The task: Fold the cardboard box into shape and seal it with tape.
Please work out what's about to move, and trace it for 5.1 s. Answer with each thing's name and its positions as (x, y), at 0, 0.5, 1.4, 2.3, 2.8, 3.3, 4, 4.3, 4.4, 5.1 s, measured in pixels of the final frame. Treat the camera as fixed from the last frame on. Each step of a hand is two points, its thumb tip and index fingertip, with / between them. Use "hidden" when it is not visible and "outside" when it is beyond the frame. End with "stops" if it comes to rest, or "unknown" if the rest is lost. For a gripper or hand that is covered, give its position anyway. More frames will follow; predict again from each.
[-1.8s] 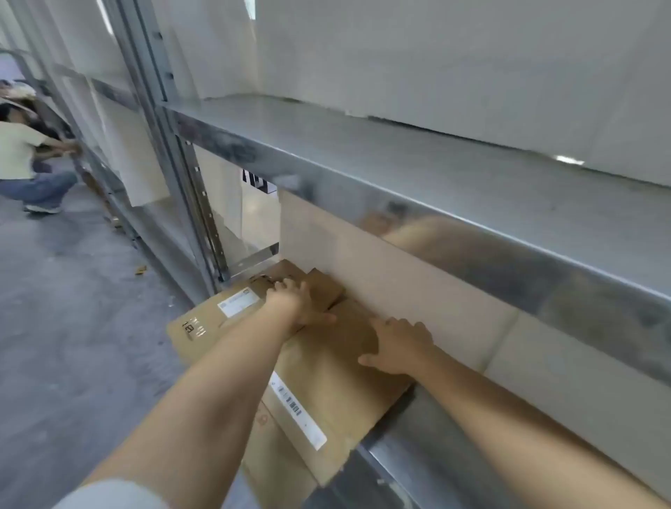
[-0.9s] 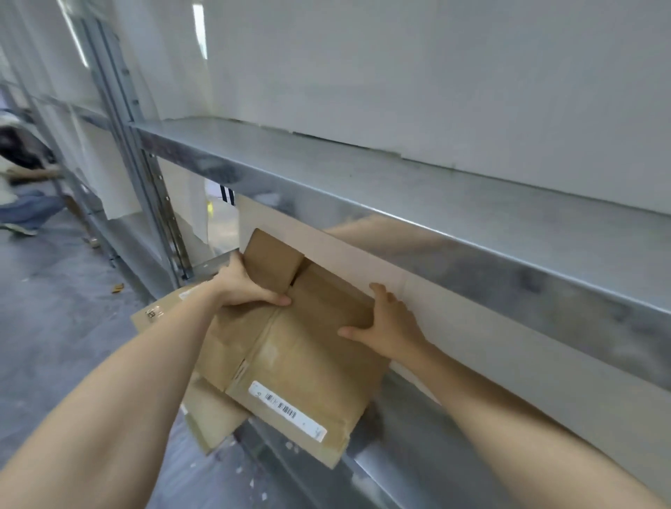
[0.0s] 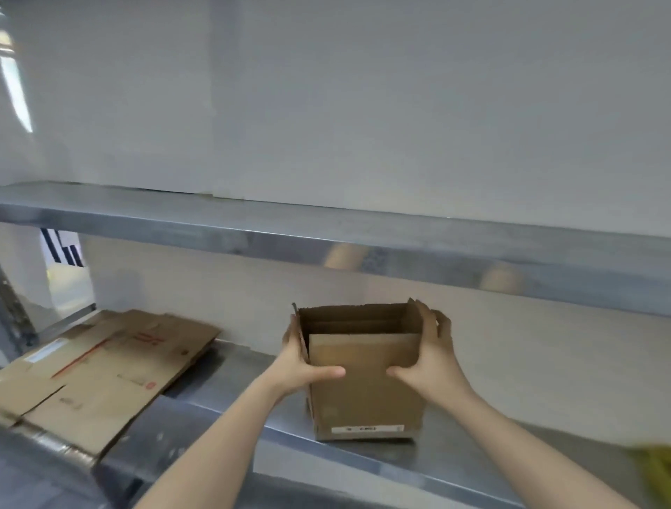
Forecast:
small brown cardboard box: (364, 376) (457, 403) (452, 399) (445, 397) (450, 394) (444, 406) (504, 414) (570, 433) (585, 434) (586, 432)
yellow tape roll: (656, 470) (656, 470) (656, 470) (656, 470) (656, 470) (656, 470) (656, 470) outside outside outside
left hand: (349, 370)/(306, 315) (420, 332)/(402, 324) (426, 380)/(404, 299) (430, 387)/(414, 320) (425, 321)/(400, 307) (413, 358)/(400, 332) (462, 358)/(456, 367) (526, 370)/(516, 379) (538, 369)/(529, 379) (579, 425)/(550, 360)
right hand: (387, 370)/(416, 300) (489, 392)/(511, 360) (525, 412)/(529, 409) (496, 415)/(473, 380) (489, 382)/(496, 342) (478, 375)/(490, 321) (610, 422)/(610, 415) outside outside outside

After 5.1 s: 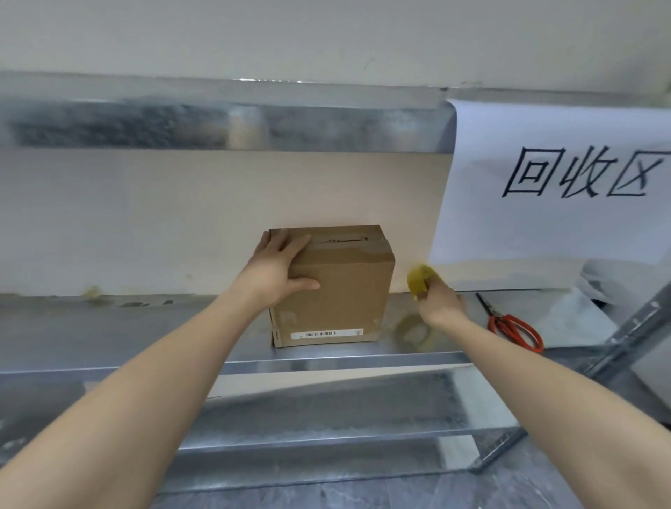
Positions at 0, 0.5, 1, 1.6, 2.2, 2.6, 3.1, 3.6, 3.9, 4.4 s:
small brown cardboard box: (331, 285) (269, 296) (191, 296) stops
yellow tape roll: (423, 281) (304, 219) (1, 206) (5, 191) (9, 246) (43, 359) (85, 342) (124, 305) (145, 292) (185, 271)
left hand: (319, 280)/(305, 231) (252, 284)/(246, 235) (166, 281)/(166, 236) (147, 221)/(146, 195) (153, 225)/(161, 197) (174, 263)/(199, 245) (205, 284)/(204, 257) (191, 219)/(194, 233) (180, 212)/(197, 224) (204, 252)/(190, 256)
right hand: (425, 294)/(420, 291) (331, 224)/(331, 225) (136, 213)/(151, 224) (114, 180)/(123, 204) (139, 219)/(137, 239) (183, 310)/(197, 295) (205, 318)/(209, 286) (212, 309)/(219, 281) (237, 233)/(272, 252) (273, 280)/(284, 239)

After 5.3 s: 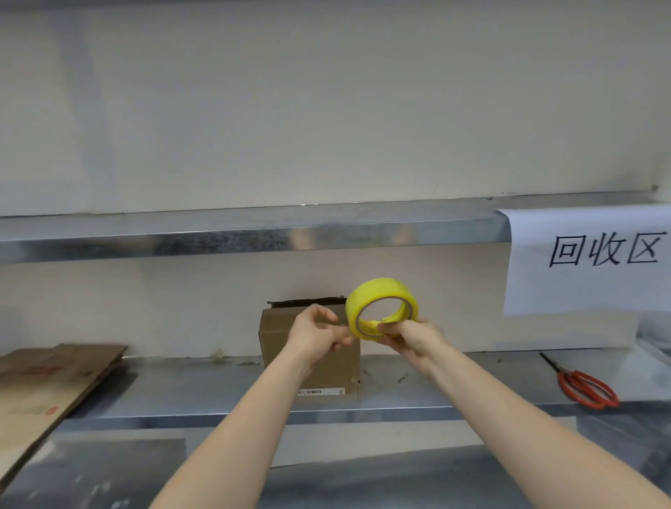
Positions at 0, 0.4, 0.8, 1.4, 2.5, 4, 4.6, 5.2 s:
yellow tape roll: (382, 310) (423, 316) (414, 306) (374, 279) (353, 283) (353, 293) stops
left hand: (344, 336)/(333, 322) (283, 310)/(295, 309) (284, 300)/(275, 292) (252, 296)/(257, 298) (250, 305)/(260, 308) (258, 328)/(260, 332) (262, 309)/(269, 303) (300, 300)/(294, 298)
right hand: (379, 334)/(385, 321) (436, 308)/(435, 300) (432, 299)/(430, 307) (381, 271)/(379, 277) (358, 297)/(360, 299) (361, 291)/(365, 289) stops

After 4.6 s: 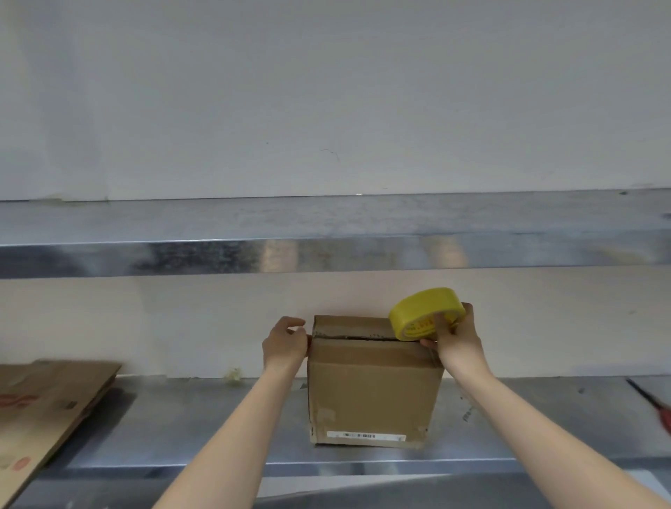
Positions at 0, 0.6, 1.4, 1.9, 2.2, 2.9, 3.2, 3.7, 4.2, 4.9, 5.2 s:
yellow tape roll: (427, 314) (421, 312) (415, 314) (417, 315) (418, 315) (443, 317) (450, 317) (473, 334) (473, 339) stops
left hand: (297, 329)/(305, 321) (350, 321)/(336, 314) (375, 366)/(365, 311) (372, 363)/(350, 312) (370, 360)/(353, 314) (364, 348)/(363, 322) (365, 347)/(371, 325) (370, 352)/(375, 328) (367, 337)/(371, 326) (323, 330)/(342, 317) (333, 335)/(343, 325)
right hand: (439, 312)/(441, 310) (435, 310)/(438, 308) (436, 310)/(435, 306) (435, 312)/(437, 311) (436, 312)/(436, 310) (466, 316)/(464, 312) (473, 320)/(469, 310) (499, 339)/(495, 327) (499, 347)/(494, 334) (498, 350)/(494, 337) (496, 344)/(494, 338)

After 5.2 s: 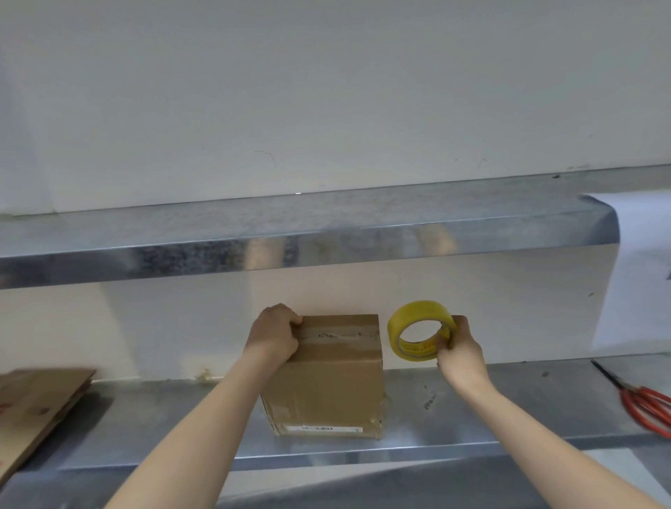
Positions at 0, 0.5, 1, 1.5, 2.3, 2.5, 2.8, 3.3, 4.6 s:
small brown cardboard box: (323, 376) (324, 377) (325, 377) (318, 375) (348, 375) (350, 368) (344, 366) (337, 369) (347, 366)
yellow tape roll: (420, 331) (419, 335) (411, 356) (405, 361) (429, 365) (429, 363) (423, 373) (421, 386) (437, 387)
red-handled scissors: (635, 399) (635, 399) (635, 399) (635, 399) (635, 399) (635, 399) (635, 399) (635, 399) (653, 408)
left hand: (286, 332)/(299, 321) (355, 326)/(296, 312) (363, 329)/(327, 301) (330, 321)/(329, 300) (428, 353)/(401, 361) (428, 339)/(385, 352) (420, 342)/(371, 357) (414, 355)/(364, 360) (434, 357)/(380, 362)
right hand: (445, 332)/(443, 327) (441, 341)/(442, 330) (415, 351)/(407, 324) (412, 360)/(402, 333) (420, 358)/(414, 340) (424, 354)/(413, 339) (420, 359)/(402, 347) (447, 363)/(435, 341) (639, 403)/(654, 407)

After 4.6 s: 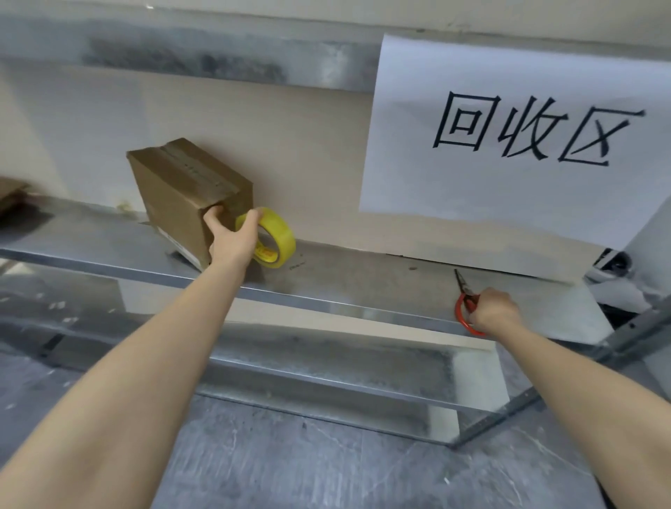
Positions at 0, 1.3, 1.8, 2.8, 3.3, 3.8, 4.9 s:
small brown cardboard box: (189, 202) (189, 207) (192, 204) (190, 203) (188, 201) (188, 201) (174, 208)
yellow tape roll: (266, 237) (263, 243) (269, 244) (268, 237) (258, 255) (253, 252) (151, 154)
red-handled scissors: (471, 304) (226, 204) (207, 190) (203, 175) (232, 189) (285, 249) (82, 190)
left hand: (257, 206)/(223, 207) (249, 218)/(231, 226) (254, 217)/(230, 223) (255, 208)/(240, 214) (247, 224)/(233, 228) (239, 223)/(227, 228) (138, 118)/(130, 122)
right hand: (468, 302)/(482, 308) (260, 219)/(289, 223) (256, 213)/(285, 218) (256, 212)/(280, 195) (265, 227)/(300, 220) (311, 260)/(324, 255) (234, 188)/(244, 192)

